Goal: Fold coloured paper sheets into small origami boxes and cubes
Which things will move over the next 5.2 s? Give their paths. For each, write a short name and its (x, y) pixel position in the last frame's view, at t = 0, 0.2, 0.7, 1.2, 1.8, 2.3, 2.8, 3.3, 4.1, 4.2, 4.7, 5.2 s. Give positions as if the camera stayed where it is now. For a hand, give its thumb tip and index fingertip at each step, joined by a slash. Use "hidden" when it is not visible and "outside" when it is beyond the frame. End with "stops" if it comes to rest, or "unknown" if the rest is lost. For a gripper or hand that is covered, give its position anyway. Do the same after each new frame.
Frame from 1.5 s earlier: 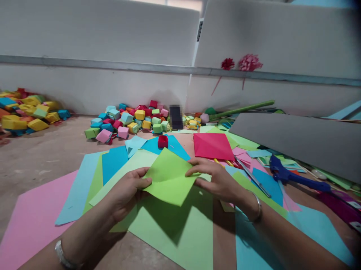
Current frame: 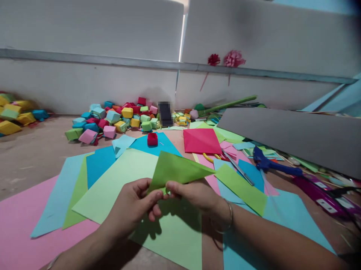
lime green square paper sheet: (175, 171) (171, 167) (168, 180) (175, 170) (173, 167) (167, 175) (169, 182) (165, 179) (153, 202) (154, 200) (162, 195) (166, 203)
left hand: (167, 189)/(165, 196) (163, 185)/(161, 190) (155, 186)/(153, 192) (152, 180)/(146, 185) (151, 181)/(150, 170) (150, 181)/(149, 176) (146, 185)/(151, 193) (151, 178)/(148, 169) (153, 195)/(155, 178) (155, 203)/(159, 183) (160, 192)/(164, 198) (163, 212)/(170, 205)
right hand: (166, 184)/(172, 192) (180, 164)/(185, 171) (187, 167)/(186, 168) (188, 171)/(200, 176) (185, 173)/(193, 178) (179, 179)/(191, 185) (180, 172)/(176, 180) (175, 175)/(179, 184) (171, 205)/(161, 208) (170, 204)/(165, 207) (168, 190)/(177, 193) (172, 183)/(171, 183)

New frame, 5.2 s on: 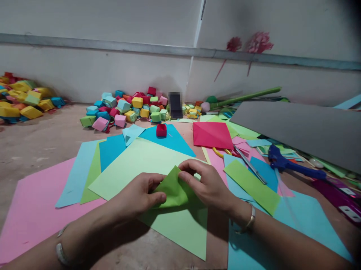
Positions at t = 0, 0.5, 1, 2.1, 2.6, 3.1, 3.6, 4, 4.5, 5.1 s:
lime green square paper sheet: (174, 191) (178, 194) (180, 189) (184, 191) (189, 191) (190, 188) (177, 185) (170, 186) (170, 191) (175, 166)
left hand: (171, 199)/(177, 194) (178, 193)/(173, 203) (165, 184)/(161, 193) (169, 205)/(175, 201) (168, 210)/(187, 203) (198, 219)/(207, 210) (210, 242)/(209, 205) (193, 230)/(186, 203) (133, 225)/(133, 207) (157, 171)/(153, 163)
right hand: (180, 173)/(179, 173) (182, 171)/(180, 174) (185, 166)/(184, 172) (178, 171)/(180, 176) (178, 171)/(179, 175) (178, 171)/(180, 175) (178, 172)/(179, 174) (178, 169)/(177, 172) (178, 170)/(178, 174) (188, 157)/(188, 152)

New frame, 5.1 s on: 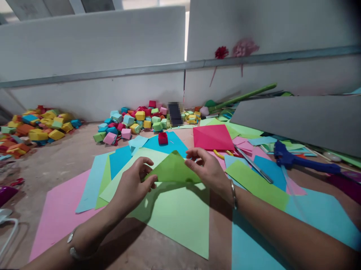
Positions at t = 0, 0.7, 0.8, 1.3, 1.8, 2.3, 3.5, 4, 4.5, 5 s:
lime green square paper sheet: (174, 170) (172, 170) (171, 172) (169, 175) (172, 176) (167, 165) (169, 184) (170, 187) (171, 188) (170, 191)
left hand: (157, 175)/(154, 168) (159, 183)/(156, 167) (159, 181)/(159, 170) (155, 169)/(155, 167) (168, 201)/(162, 164) (151, 172)/(152, 167) (153, 176)/(157, 178) (156, 177)/(158, 179) (156, 177)/(157, 180) (156, 179)/(154, 184)
right hand: (185, 161)/(186, 156) (181, 170)/(179, 166) (182, 168)/(180, 163) (180, 170)/(179, 165) (185, 169)/(183, 165) (186, 162)/(182, 150) (182, 174)/(180, 166) (186, 174)/(181, 174) (188, 174)/(181, 176) (188, 176)/(184, 184)

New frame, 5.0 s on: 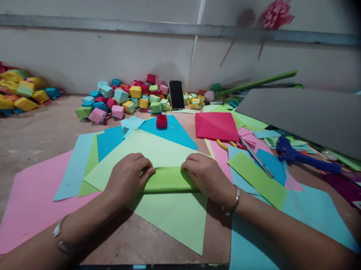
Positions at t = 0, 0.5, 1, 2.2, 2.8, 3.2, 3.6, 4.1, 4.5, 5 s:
lime green square paper sheet: (168, 180) (174, 179) (178, 180) (175, 178) (167, 180) (168, 181) (172, 174) (158, 170) (158, 172) (157, 183)
left hand: (153, 167)/(150, 171) (164, 170)/(166, 176) (173, 187)/(167, 173) (177, 187)/(171, 166) (131, 187)/(125, 167) (155, 180)/(159, 164) (156, 171)/(152, 176) (155, 156)/(156, 149) (153, 168)/(157, 154) (149, 178)/(158, 163)
right hand: (189, 166)/(184, 173) (189, 166)/(186, 175) (188, 167)/(185, 175) (185, 206)/(183, 199) (190, 212)/(191, 211) (188, 202)/(187, 205) (188, 164)/(186, 161) (179, 175)/(185, 182) (180, 161)/(183, 165) (181, 177)/(165, 178)

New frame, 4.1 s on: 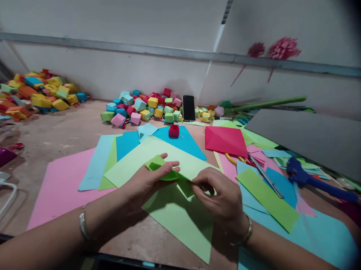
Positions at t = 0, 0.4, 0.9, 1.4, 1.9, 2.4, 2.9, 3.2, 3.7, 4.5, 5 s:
lime green square paper sheet: (172, 174) (171, 177) (170, 187) (173, 178) (177, 178) (175, 185) (176, 187) (178, 188) stops
left hand: (173, 161)/(170, 155) (169, 172)/(171, 160) (165, 181)/(172, 169) (179, 192)/(189, 178) (168, 167)/(167, 165) (165, 172)/(167, 171) (161, 175)/(168, 178) (164, 178)/(174, 180) (177, 176)/(170, 178) (176, 199)/(170, 182) (176, 200)/(171, 181)
right hand: (192, 181)/(196, 188) (192, 169)/(193, 173) (193, 184)/(179, 182) (190, 179)/(193, 180) (190, 178)/(195, 177) (194, 172)/(192, 178) (193, 175)/(191, 182) (191, 175)/(191, 182) (191, 176)/(191, 181) (191, 176)/(192, 181) (209, 224)/(212, 233)

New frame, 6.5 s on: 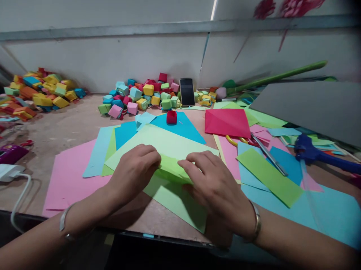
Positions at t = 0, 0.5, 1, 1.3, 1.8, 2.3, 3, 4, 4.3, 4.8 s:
lime green square paper sheet: (172, 170) (168, 171) (162, 170) (162, 170) (161, 170) (162, 169) (164, 169) (166, 166) (166, 173) (164, 170)
left hand: (155, 161)/(156, 169) (153, 194)/(161, 189) (151, 195)/(158, 196) (152, 198)/(155, 205) (155, 197)/(155, 208) (161, 198)/(168, 190) (165, 201)/(170, 190) (166, 199)/(168, 187) (157, 199)/(159, 187) (152, 201)/(158, 191)
right hand: (189, 172)/(182, 168) (180, 196)/(176, 200) (174, 180)/(182, 186) (173, 180)/(181, 184) (172, 179)/(181, 182) (174, 180)/(181, 181) (183, 183)/(191, 178) (192, 162)/(182, 165) (186, 177)/(181, 182) (171, 181)/(184, 186)

